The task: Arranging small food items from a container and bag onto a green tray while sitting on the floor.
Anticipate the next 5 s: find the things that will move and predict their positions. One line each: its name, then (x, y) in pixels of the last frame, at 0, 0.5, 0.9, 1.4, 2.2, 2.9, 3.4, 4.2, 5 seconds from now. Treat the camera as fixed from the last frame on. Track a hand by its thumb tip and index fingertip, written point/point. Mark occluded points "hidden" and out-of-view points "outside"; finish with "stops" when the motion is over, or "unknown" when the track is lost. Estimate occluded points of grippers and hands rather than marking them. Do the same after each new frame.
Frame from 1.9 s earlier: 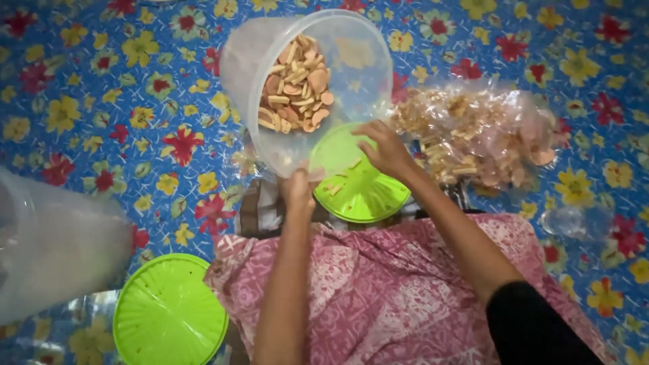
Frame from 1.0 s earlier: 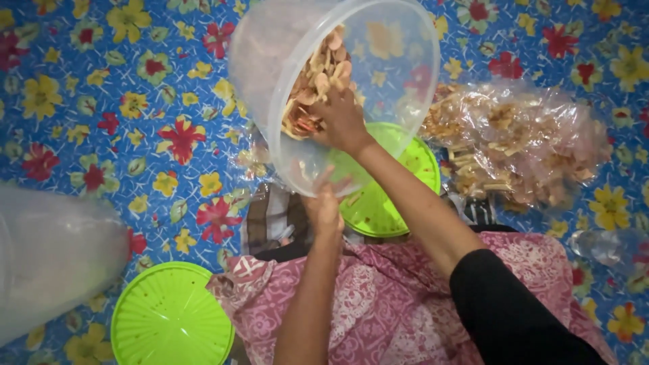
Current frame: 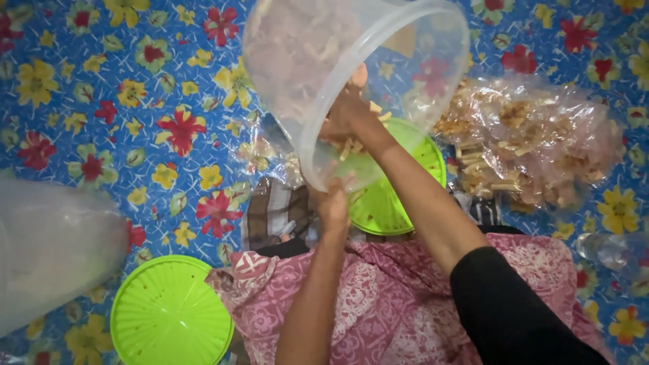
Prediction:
clear plastic tub with crackers: (350, 83) (347, 88) (328, 77) (329, 83) (332, 77) (315, 78) (223, 79) (234, 57) (234, 57)
round green plastic tray: (390, 177) (390, 177) (390, 177) (390, 177) (390, 177) (390, 177) (379, 180) (374, 172) (371, 172)
left hand: (335, 180)/(301, 164) (320, 168)/(281, 155) (313, 168)/(282, 161) (321, 180)/(285, 151) (322, 169)/(290, 158) (310, 156)/(278, 144) (280, 131)/(266, 125) (355, 206)/(325, 156) (311, 166)/(302, 151)
right hand: (316, 131)/(319, 103) (341, 176)/(352, 155) (358, 199)/(367, 173) (348, 112)/(344, 83) (323, 132)/(330, 107) (377, 195)/(378, 171) (402, 221)/(413, 199) (390, 220)/(406, 190) (387, 216)/(389, 209)

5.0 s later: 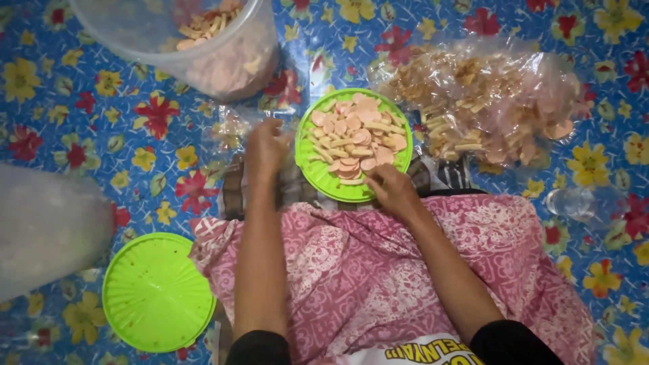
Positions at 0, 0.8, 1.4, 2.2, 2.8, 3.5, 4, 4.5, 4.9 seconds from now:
small clear plastic bag: hidden (243, 127) (274, 125) (341, 157) (372, 169) (368, 175) (363, 184) (370, 181) (356, 162)
left hand: (289, 137)/(281, 124) (249, 121)/(240, 119) (269, 132)/(238, 102) (338, 163)/(335, 132) (376, 172)/(374, 164) (366, 174)/(365, 170) (353, 179)/(364, 172) (370, 190)/(372, 170) (351, 155)/(343, 136)
right hand: (367, 183)/(370, 176) (363, 200)/(367, 199) (367, 191)/(368, 183) (378, 169)/(378, 166) (371, 171)/(373, 168) (373, 177)/(376, 171) (380, 189)/(374, 182) (380, 188)/(376, 178) (386, 163)/(382, 150)

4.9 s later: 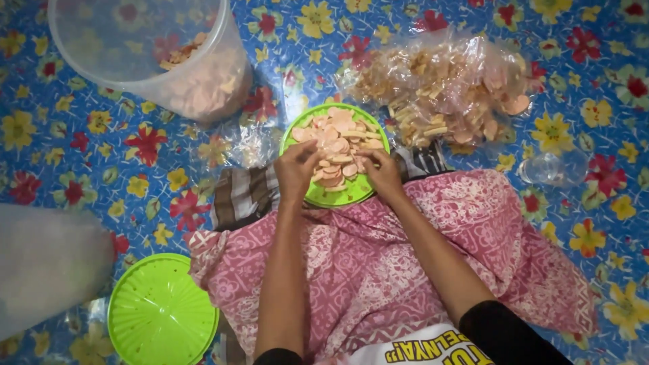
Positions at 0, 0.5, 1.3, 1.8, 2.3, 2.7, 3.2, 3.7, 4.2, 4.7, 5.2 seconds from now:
small clear plastic bag: (333, 164) (332, 156) (347, 176) (347, 176) (332, 160) (339, 158) (342, 160) (340, 168) (328, 164) (334, 166) (337, 166)
left hand: (327, 158)/(317, 142) (327, 157)/(321, 139) (341, 184)/(343, 164) (337, 180)/(337, 162) (323, 156)/(315, 139) (331, 159)/(330, 141) (335, 162)/(336, 147) (337, 173)/(337, 156) (323, 166)/(320, 149) (331, 163)/(330, 148) (331, 163)/(332, 146)
right hand: (363, 161)/(357, 151) (343, 150)/(343, 142) (353, 177)/(355, 163) (353, 175)/(358, 163) (355, 164)/(355, 153) (355, 155)/(358, 145) (354, 155)/(358, 146) (346, 172)/(348, 158) (355, 177)/(351, 166) (350, 176)/(343, 164) (354, 160)/(357, 151)

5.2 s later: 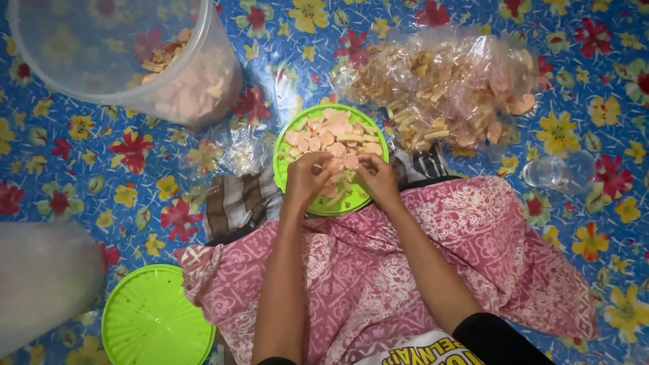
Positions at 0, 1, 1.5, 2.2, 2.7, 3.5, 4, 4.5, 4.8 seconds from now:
small clear plastic bag: (338, 176) (337, 179) (339, 180) (341, 179) (340, 180) (335, 185) (330, 187) (326, 180) (343, 148)
left hand: (332, 174)/(332, 157) (337, 180)/(324, 140) (343, 184)/(333, 145) (335, 169)/(335, 149) (339, 166)/(338, 163) (331, 176)/(329, 171) (328, 177)/(327, 179) (308, 161)/(312, 148) (289, 151)/(280, 134)
right hand: (355, 168)/(358, 159) (349, 180)/(351, 167) (349, 181)/(354, 168) (350, 177)/(347, 168) (345, 177)/(348, 159) (344, 190)/(348, 188) (344, 194)/(350, 194) (347, 187)/(349, 184) (347, 146)/(351, 138)

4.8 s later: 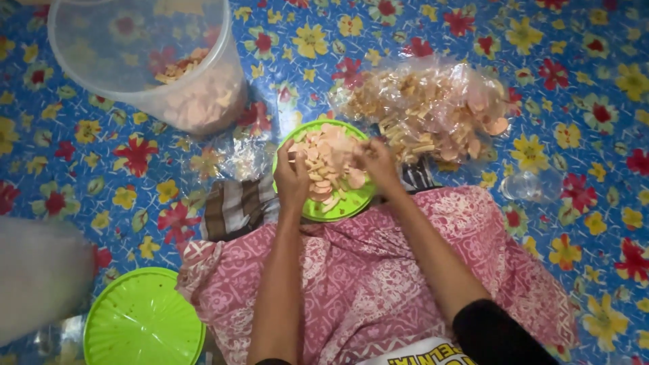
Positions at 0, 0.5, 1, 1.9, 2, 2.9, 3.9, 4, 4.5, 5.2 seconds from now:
small clear plastic bag: (346, 157) (363, 97) (356, 94) stops
small clear plastic bag: hidden hidden hidden (211, 161) (214, 159) (197, 138) (322, 195) (321, 196) (276, 172) (336, 184)
left hand: (299, 155)/(291, 140) (301, 151)/(294, 135) (305, 158)/(302, 144) (198, 166)/(200, 161) (203, 167)/(206, 161) (195, 134)/(176, 122) (311, 194)/(313, 186) (309, 195)/(311, 190) (266, 170)/(269, 157) (335, 176)/(336, 169)
right hand: (350, 155)/(354, 148) (365, 126)/(373, 111) (352, 179)/(349, 172) (352, 185)/(349, 178) (350, 184)/(349, 178) (348, 186)/(346, 179) (345, 188)/(347, 184) (346, 189)/(348, 185) (352, 183)/(352, 178) (345, 180)/(345, 177)

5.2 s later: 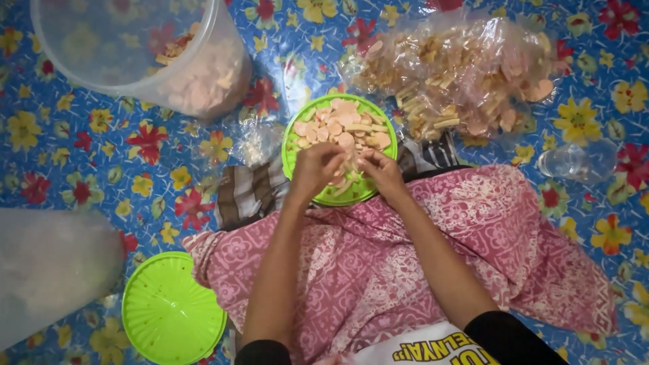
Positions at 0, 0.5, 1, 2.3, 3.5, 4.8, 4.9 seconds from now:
left hand: (345, 161)/(345, 154) (352, 167)/(348, 165) (347, 177)/(343, 178) (348, 174)/(349, 156) (340, 171)/(338, 157) (349, 178)/(345, 160) (351, 179)/(349, 159)
right hand: (358, 163)/(359, 159) (351, 172)/(354, 168) (359, 171)/(365, 168) (360, 176)/(355, 168) (368, 159)/(373, 152) (362, 167)/(365, 162) (363, 165)/(366, 160)

